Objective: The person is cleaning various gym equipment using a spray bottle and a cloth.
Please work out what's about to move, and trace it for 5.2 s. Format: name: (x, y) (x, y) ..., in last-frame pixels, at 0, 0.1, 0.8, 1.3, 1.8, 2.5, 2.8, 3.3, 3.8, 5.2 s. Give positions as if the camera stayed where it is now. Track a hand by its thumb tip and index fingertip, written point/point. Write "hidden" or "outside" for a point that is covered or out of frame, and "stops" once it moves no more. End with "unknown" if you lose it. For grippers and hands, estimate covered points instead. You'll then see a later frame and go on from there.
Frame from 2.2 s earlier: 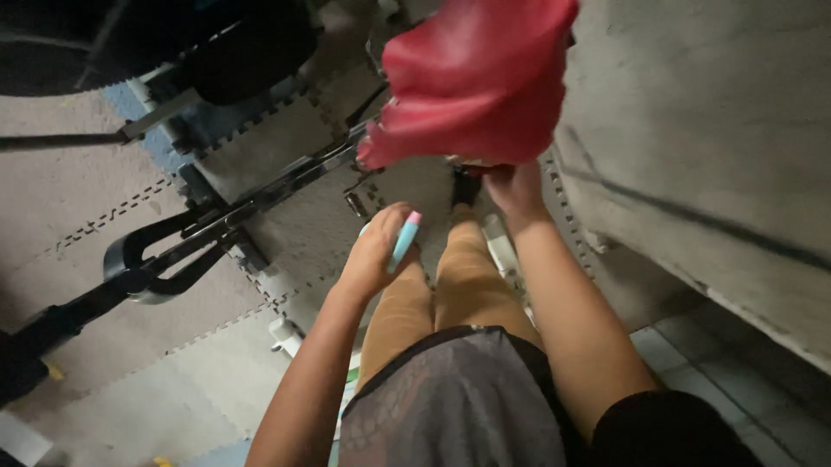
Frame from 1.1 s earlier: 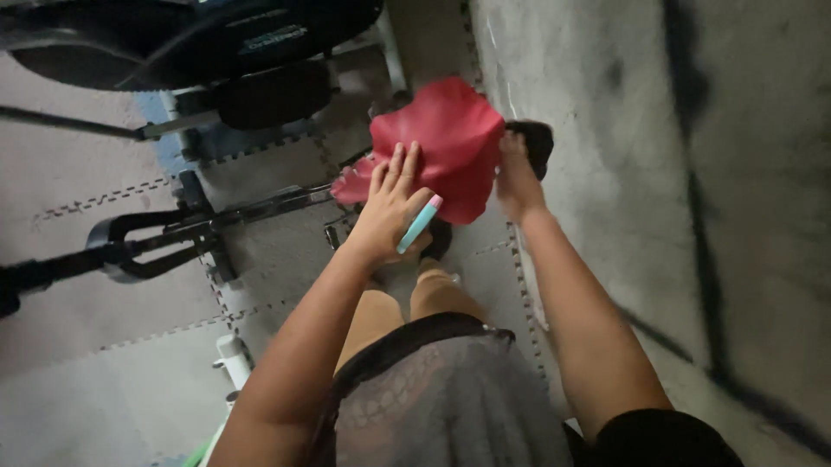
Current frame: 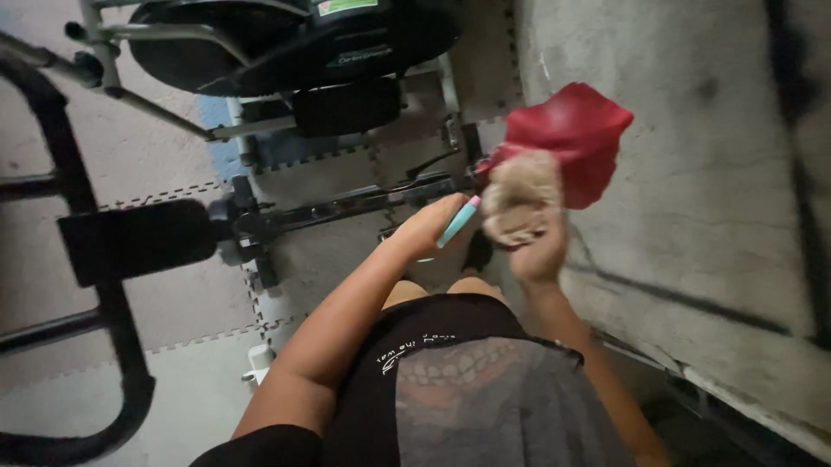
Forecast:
white spray bottle with teal and pink nozzle: (449, 230) (436, 236) (360, 188) (346, 147) (324, 161) (320, 176) (321, 169) (318, 168) (317, 169) (333, 146)
floral and black cleaning cloth: (523, 198) (478, 207) (440, 132) (419, 102) (392, 134) (402, 84) (379, 100) (353, 97) (312, 120) (378, 134)
left hand: (466, 236)/(471, 207) (450, 242)/(452, 210) (373, 180)/(363, 150) (356, 145)/(349, 118) (343, 154)/(336, 142) (333, 165)/(324, 156) (329, 162)/(312, 151) (326, 163)/(308, 153) (325, 164)/(308, 155) (343, 142)/(337, 130)
right hand: (553, 205)/(541, 180) (506, 207)/(490, 187) (467, 126)/(449, 116) (438, 93)/(424, 83) (405, 128)/(400, 124) (400, 103)/(402, 98) (371, 119)/(368, 105) (356, 119)/(346, 105) (321, 135)/(327, 117) (383, 137)/(380, 133)

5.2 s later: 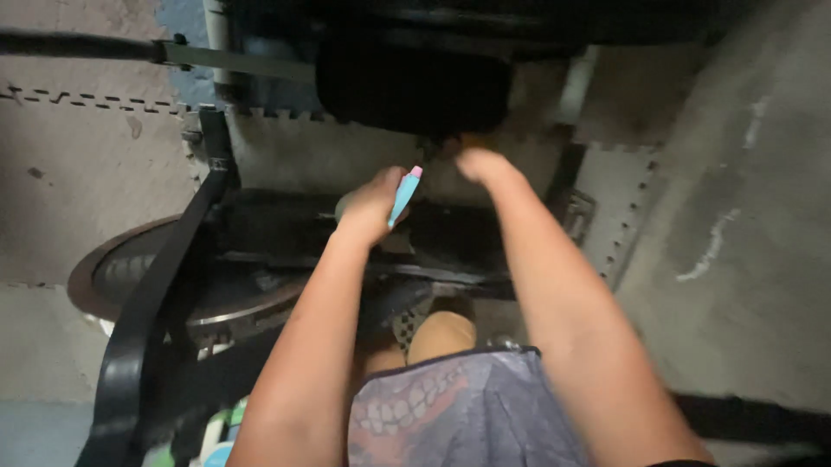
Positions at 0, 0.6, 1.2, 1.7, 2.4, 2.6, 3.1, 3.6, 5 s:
white spray bottle with teal and pink nozzle: (387, 204) (459, 300) hidden hidden hidden hidden hidden outside outside
floral and black cleaning cloth: (454, 145) (492, 183) hidden hidden hidden hidden hidden outside outside
left hand: (405, 202)/(401, 176) (472, 291)/(471, 245) unknown
right hand: (461, 156)/(458, 141) (581, 158)/(532, 144) unknown

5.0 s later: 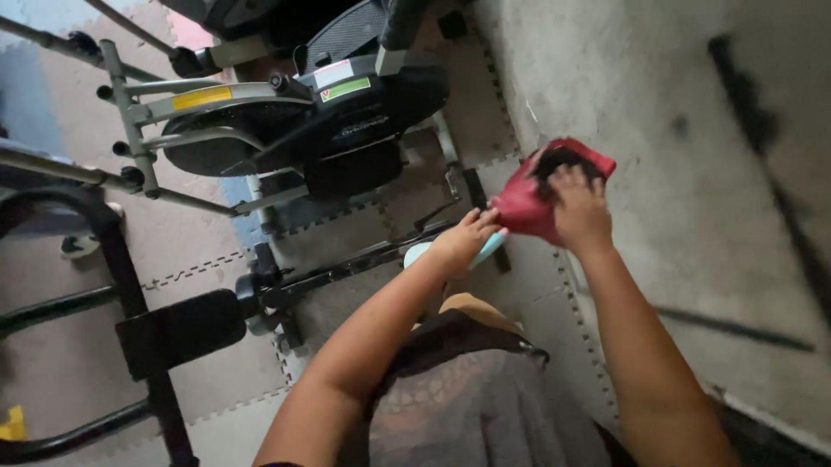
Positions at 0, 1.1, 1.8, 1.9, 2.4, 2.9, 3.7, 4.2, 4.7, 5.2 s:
white spray bottle with teal and pink nozzle: (454, 253) (492, 249) (491, 253) (489, 245) (457, 170) (454, 152) (450, 11) outside outside outside
floral and black cleaning cloth: (566, 171) (593, 177) (593, 149) (603, 134) (579, 96) (558, 15) outside (498, 65) (517, 72) outside
left hand: (469, 260)/(506, 231) (513, 234)/(498, 212) (509, 230)/(497, 209) (510, 227)/(503, 203) (471, 167)/(472, 120) (464, 147)/(462, 103) (456, 1)/outside outside outside outside
right hand: (550, 204)/(543, 181) (585, 209)/(584, 182) (607, 156)/(589, 153) (616, 133)/(599, 137) (601, 71)/(584, 72) outside outside (477, 39)/(476, 30) (501, 42)/(498, 47) outside

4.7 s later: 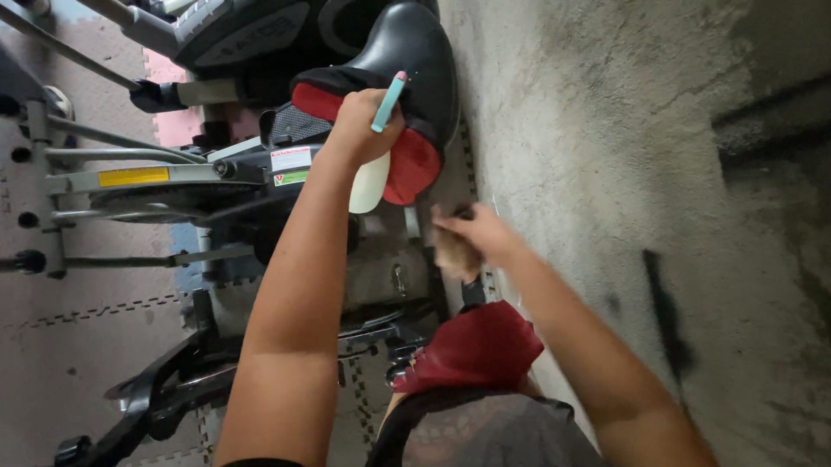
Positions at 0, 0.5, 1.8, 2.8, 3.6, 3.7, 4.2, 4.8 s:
floral and black cleaning cloth: (456, 245) (434, 92) (415, 96) (416, 36) (445, 102) (443, 110) (423, 34) (409, 50)
left hand: (397, 112)/(392, 114) (389, 140)/(394, 128) (382, 138)/(390, 124) (382, 138)/(391, 125) (381, 136)/(393, 122) (382, 137)/(394, 122) (382, 140)/(394, 121) (377, 143)/(391, 123)
right hand: (442, 217)/(443, 213) (423, 120)/(414, 81) (407, 115)/(386, 101) (412, 61)/(400, 30) (438, 117)/(460, 81) (434, 134)/(459, 97) (429, 46)/(433, 9) (386, 83)/(375, 51)

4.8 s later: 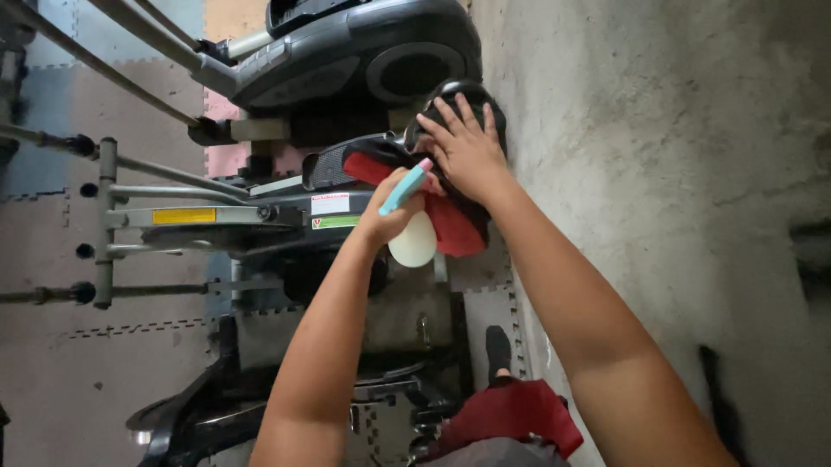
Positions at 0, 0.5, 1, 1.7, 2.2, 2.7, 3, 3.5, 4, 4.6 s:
white spray bottle with teal and pink nozzle: (410, 223) (388, 204) (388, 208) (387, 202) (390, 207) (391, 205) (393, 203) (391, 205) (386, 209) (397, 206)
floral and black cleaning cloth: (456, 119) (471, 171) (444, 153) (471, 213) (471, 122) (475, 84) (519, 139) (491, 242) (438, 231) (503, 83)
red and black fabric seat cover: (432, 197) (403, 194) (401, 195) (399, 200) (406, 200) (404, 196) (405, 199) (408, 201) (404, 214) (451, 173)
left hand: (417, 206)/(433, 188) (398, 176)/(405, 158) (398, 175)/(405, 152) (400, 173)/(405, 157) (404, 179)/(409, 159) (406, 181)/(411, 155) (408, 179)/(413, 159) (407, 175)/(412, 154) (398, 180)/(407, 160) (411, 167)/(419, 152)
right hand: (431, 150)/(422, 119) (463, 209)/(441, 187) (430, 184)/(416, 153) (457, 241)/(450, 233) (464, 146)/(464, 108) (474, 93)/(470, 85) (511, 139)/(512, 133) (487, 234)/(499, 227) (431, 233)/(448, 210) (482, 97)/(482, 83)

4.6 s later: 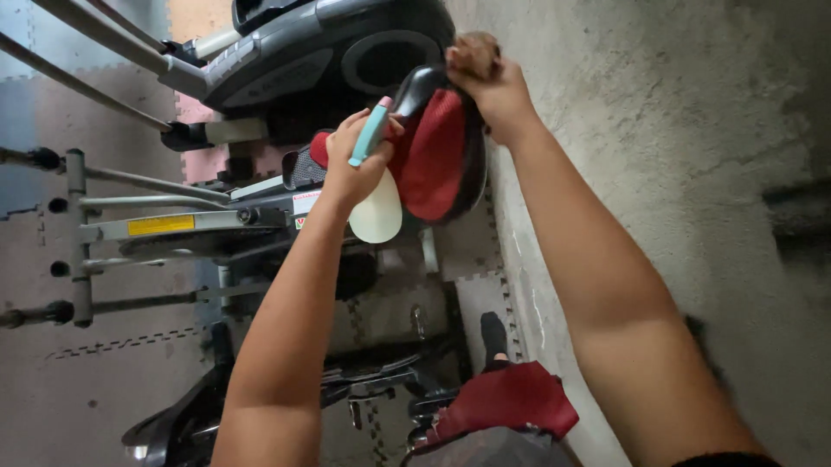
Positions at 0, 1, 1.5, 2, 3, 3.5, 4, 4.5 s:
white spray bottle with teal and pink nozzle: (374, 188) (371, 195) (380, 193) (381, 198) (371, 207) (379, 279) (380, 408) outside
floral and black cleaning cloth: (474, 56) (421, 40) (499, 67) (502, 134) (514, 199) (518, 230) (434, 340) (421, 401)
red and black fabric seat cover: (426, 150) (402, 124) (427, 119) (423, 118) (421, 133) (421, 155) stops
left hand: (385, 148)/(393, 131) (379, 178)/(386, 148) (397, 183)/(407, 157) (396, 178)/(408, 149) (392, 188)/(405, 166) (384, 267)/(392, 233) (417, 383)/(379, 334) (421, 433)/(383, 408)
right hand: (454, 71)/(453, 57) (434, 41)/(437, 29) (473, 78)/(462, 81) (483, 133)/(486, 133) (493, 195)/(501, 188) (516, 220)/(512, 212) (426, 351)/(415, 339) (408, 427)/(400, 407)

